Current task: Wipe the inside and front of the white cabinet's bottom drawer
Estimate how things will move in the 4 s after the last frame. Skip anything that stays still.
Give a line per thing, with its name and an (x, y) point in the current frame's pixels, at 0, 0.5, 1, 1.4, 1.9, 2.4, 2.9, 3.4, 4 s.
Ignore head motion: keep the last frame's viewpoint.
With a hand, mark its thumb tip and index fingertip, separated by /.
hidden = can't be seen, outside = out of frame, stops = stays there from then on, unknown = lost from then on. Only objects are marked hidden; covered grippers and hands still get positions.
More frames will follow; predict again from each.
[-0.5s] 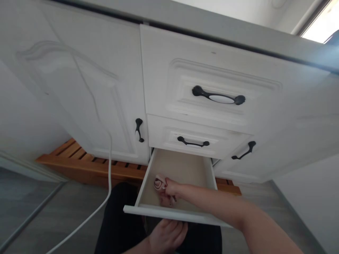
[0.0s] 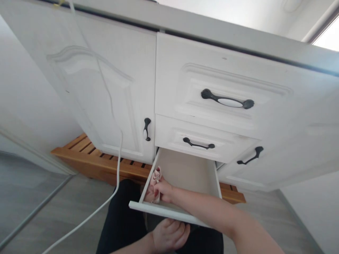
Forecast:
pink patterned cloth: (155, 185) (128, 201) (218, 226) outside (230, 206) (223, 166) (171, 159) (158, 161) (217, 175)
white drawer with black handle: (183, 188) (189, 196) (202, 201) (207, 191) (204, 168) (195, 166) (187, 163) stops
left hand: (184, 233)/(189, 227) (182, 233)/(188, 227) (181, 235)/(188, 229) (183, 229)/(189, 222) (183, 180)/(191, 173) (173, 180)/(185, 173) (124, 196)/(118, 191) (123, 201)/(125, 194) (125, 198)/(123, 191)
right hand: (151, 193)/(150, 174) (137, 203)/(127, 201) (218, 220)/(218, 231) outside/(253, 243) (237, 208)/(234, 199) (226, 175)/(227, 166) (178, 164)/(172, 154) (159, 162)/(156, 158) (225, 179)/(220, 172)

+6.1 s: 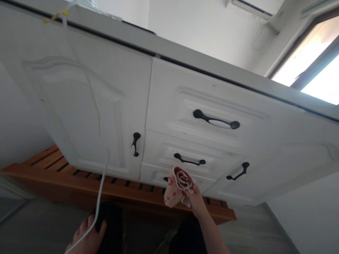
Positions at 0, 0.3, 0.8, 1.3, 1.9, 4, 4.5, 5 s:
pink patterned cloth: (178, 187) (180, 186) (161, 182) (188, 187) (137, 175) (175, 225) (171, 223) (165, 220)
left hand: (102, 221)/(95, 219) (102, 223)/(96, 218) (105, 219)/(97, 218) (103, 219)/(96, 220) (103, 220)/(96, 219) (136, 233)/(142, 218) unknown
right hand: (181, 184)/(179, 175) (185, 188)/(182, 178) (171, 185)/(167, 178) (191, 189)/(189, 180) (137, 177)/(133, 174) (178, 222)/(175, 216) unknown

